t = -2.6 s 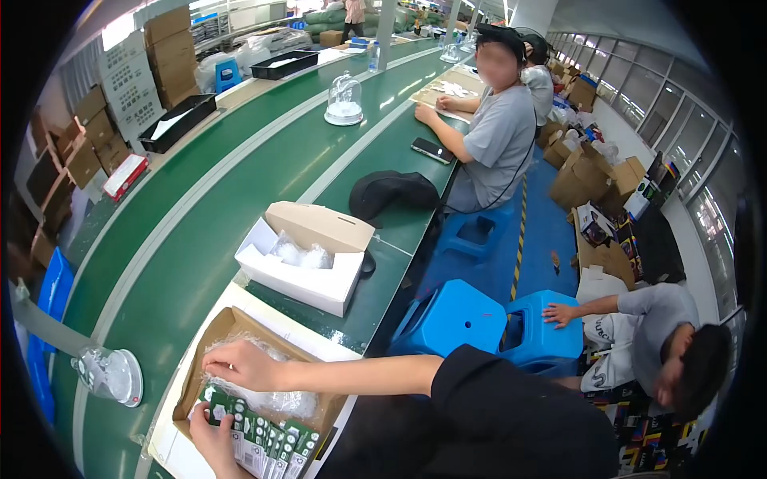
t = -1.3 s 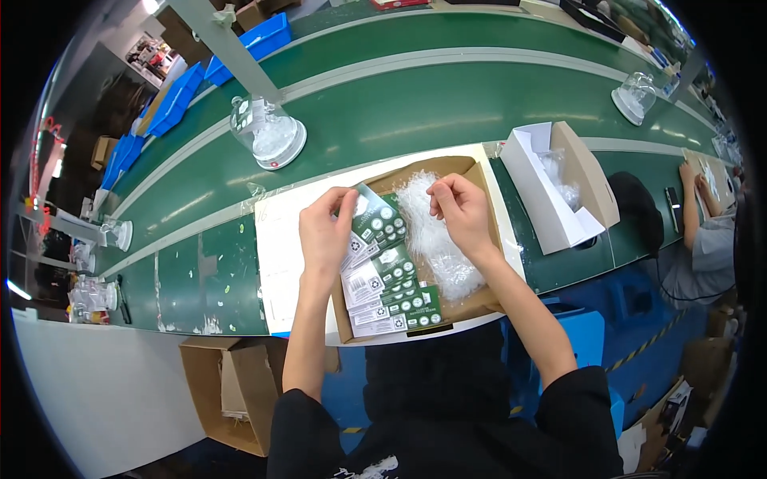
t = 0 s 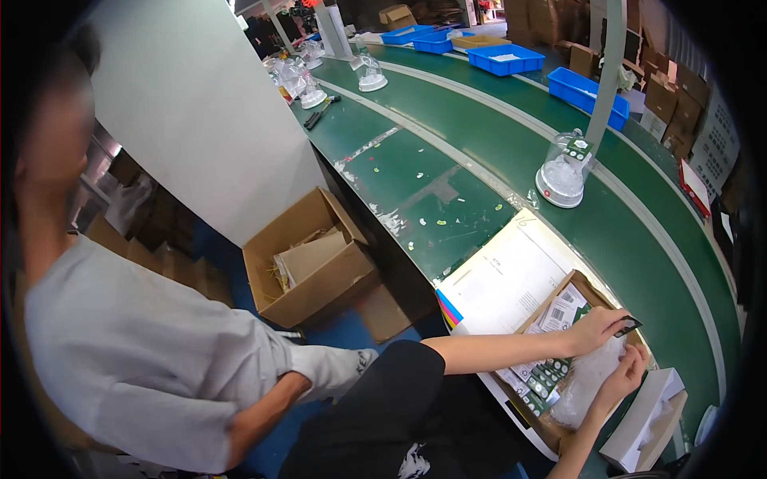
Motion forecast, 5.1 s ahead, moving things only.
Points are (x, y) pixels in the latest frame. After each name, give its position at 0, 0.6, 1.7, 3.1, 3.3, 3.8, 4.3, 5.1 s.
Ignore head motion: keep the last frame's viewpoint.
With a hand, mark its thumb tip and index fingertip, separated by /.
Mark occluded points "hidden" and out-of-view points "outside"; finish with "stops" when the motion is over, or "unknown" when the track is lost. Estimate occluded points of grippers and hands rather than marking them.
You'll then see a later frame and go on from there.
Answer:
green and white hang tag: (626, 326) (608, 350) (598, 358) (607, 346) (606, 348) (610, 351) (601, 361) (608, 359)
left hand: (622, 325)/(630, 317) (612, 343)/(630, 314) (610, 347)/(610, 345) (608, 350)/(613, 343) (605, 348)/(612, 342) (611, 354)/(617, 348) (611, 343)/(616, 340) (613, 342)/(608, 342)
right hand: (636, 350)/(631, 345) (636, 356)/(633, 349) (620, 350)/(619, 346) stops

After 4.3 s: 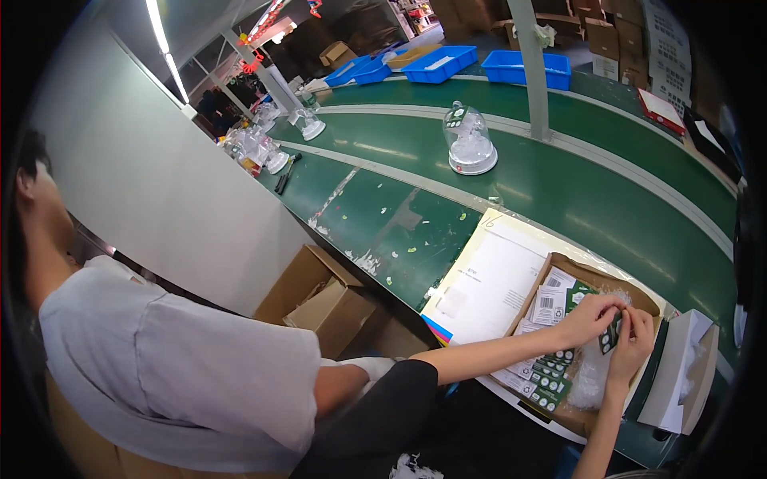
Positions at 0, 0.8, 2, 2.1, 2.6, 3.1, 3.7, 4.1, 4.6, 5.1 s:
green and white hang tag: (610, 333) (617, 328) (602, 332) (606, 339) (601, 330) (600, 331) (596, 329) stops
left hand: (614, 311)/(620, 305) (616, 310)/(610, 312) (620, 301)/(620, 307) (624, 304)/(627, 309) (613, 305)/(618, 301) (609, 308)/(614, 304) (605, 306)/(611, 285) (598, 299)/(605, 282) (597, 299)/(601, 289) (600, 300)/(605, 290)
right hand: (628, 313)/(628, 308) (629, 316)/(627, 309) (634, 312)/(630, 304) (637, 314)/(634, 305) (628, 311)/(625, 304) (619, 311)/(620, 306) (613, 312)/(615, 307) stops

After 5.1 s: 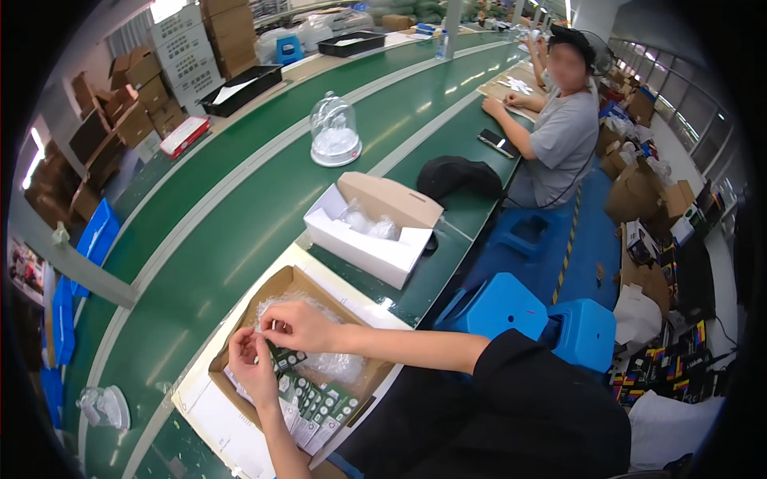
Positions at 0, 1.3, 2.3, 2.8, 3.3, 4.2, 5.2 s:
green and white hang tag: (285, 356) (294, 358) (285, 355) (283, 356) (276, 351) (283, 341) (271, 347)
left hand: (260, 337)/(252, 329) (279, 338)/(268, 328) (275, 337)/(269, 325) (272, 337)/(269, 328) (267, 336)/(265, 328) (273, 326)/(261, 317) (257, 337)/(246, 325)
right hand: (270, 335)/(269, 328) (286, 334)/(290, 329) (279, 329)/(282, 323) (279, 326)/(282, 322) (278, 325)/(282, 322) (292, 314)/(296, 313) (276, 331)/(282, 326)

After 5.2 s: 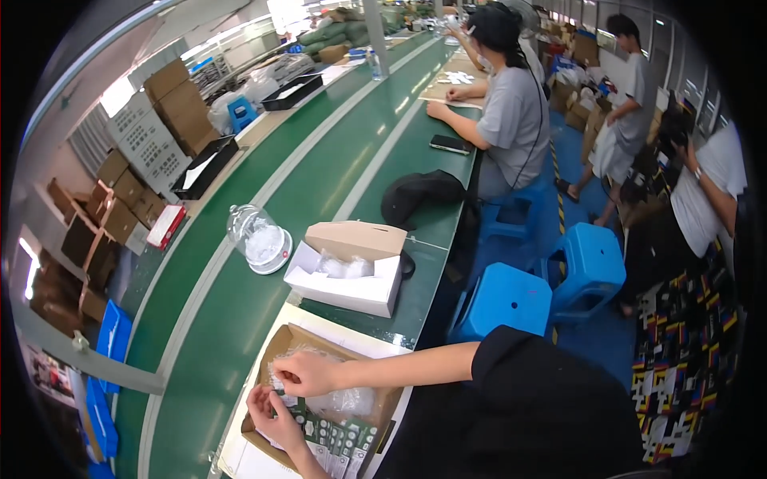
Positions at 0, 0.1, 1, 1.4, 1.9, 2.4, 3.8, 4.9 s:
green and white hang tag: (285, 400) (286, 401) (284, 400) (286, 402) (284, 401) (282, 401) (193, 352) (186, 295)
thin clear plastic tag loop: hidden hidden hidden hidden hidden hidden (216, 311) (194, 272)
left hand: (270, 395)/(258, 386) (268, 396)/(257, 389) (266, 396)/(263, 390) (267, 397)/(264, 393) (265, 395)/(262, 391) (267, 396)/(265, 391) (212, 322)/(210, 317) (190, 278)/(190, 276)
right hand: (284, 385)/(289, 379) (285, 387)/(289, 381) (279, 388)/(285, 382) (279, 390)/(284, 383) (279, 389)/(285, 383) (281, 389)/(284, 380) (225, 304)/(226, 298) (201, 268)/(206, 267)

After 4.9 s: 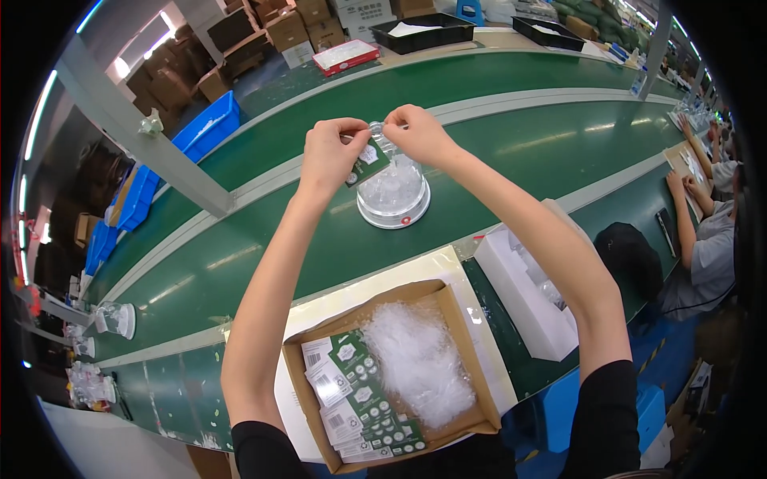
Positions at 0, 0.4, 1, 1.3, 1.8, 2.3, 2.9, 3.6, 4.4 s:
green and white hang tag: (366, 160) (362, 180) (305, 219) (295, 241) (275, 293) (251, 370) stops
green and white hang tag: (339, 369) (339, 369) (339, 369) (339, 369) (339, 369) (339, 369) (353, 357) (346, 361) (385, 315)
left hand: (367, 131)/(365, 128) (375, 142)/(368, 122) (372, 148)/(377, 137) (376, 145)/(379, 136) (369, 167)/(355, 133) (370, 294)/(363, 281) (358, 367)/(338, 344) (333, 350)/(324, 348) (367, 309)/(360, 285)
right hand: (387, 128)/(392, 132) (381, 134)/(392, 140) (380, 141)/(393, 145) (390, 135)/(399, 138) (388, 138)/(392, 139) (385, 292)/(386, 286) (399, 303)/(399, 299) (387, 302)/(387, 295) (397, 314)/(400, 308)

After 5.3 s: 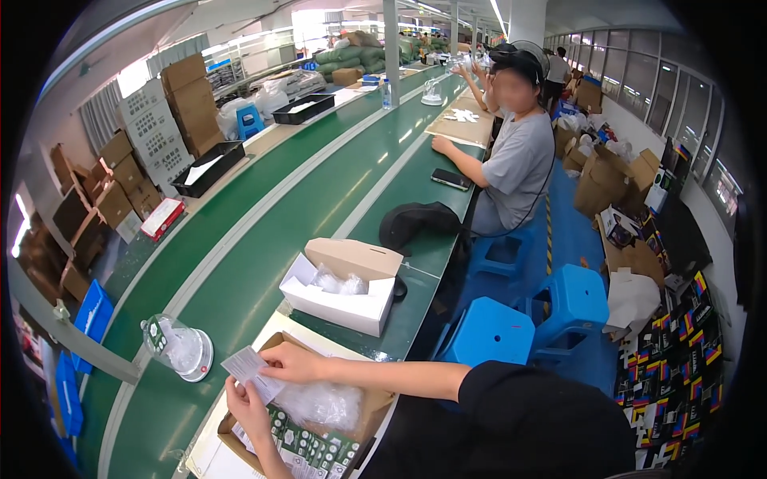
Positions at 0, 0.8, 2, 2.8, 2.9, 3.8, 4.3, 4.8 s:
green and white hang tag: (253, 374) (252, 386) (255, 402) (266, 400) (268, 400) (264, 402) (265, 402) (244, 401)
left hand: (248, 383)/(240, 373) (235, 393)/(237, 381) (238, 389)/(244, 389) (246, 380)/(253, 383) (247, 379)/(252, 382) (238, 384)/(248, 392) (239, 382)/(250, 389) (238, 378)/(245, 379)
right hand: (263, 373)/(261, 368) (271, 378)/(274, 373) (263, 346)/(263, 352) (259, 351)/(257, 355) (258, 352)/(257, 357) (235, 352)/(237, 363) (240, 347)/(239, 357) (241, 371)/(241, 370)

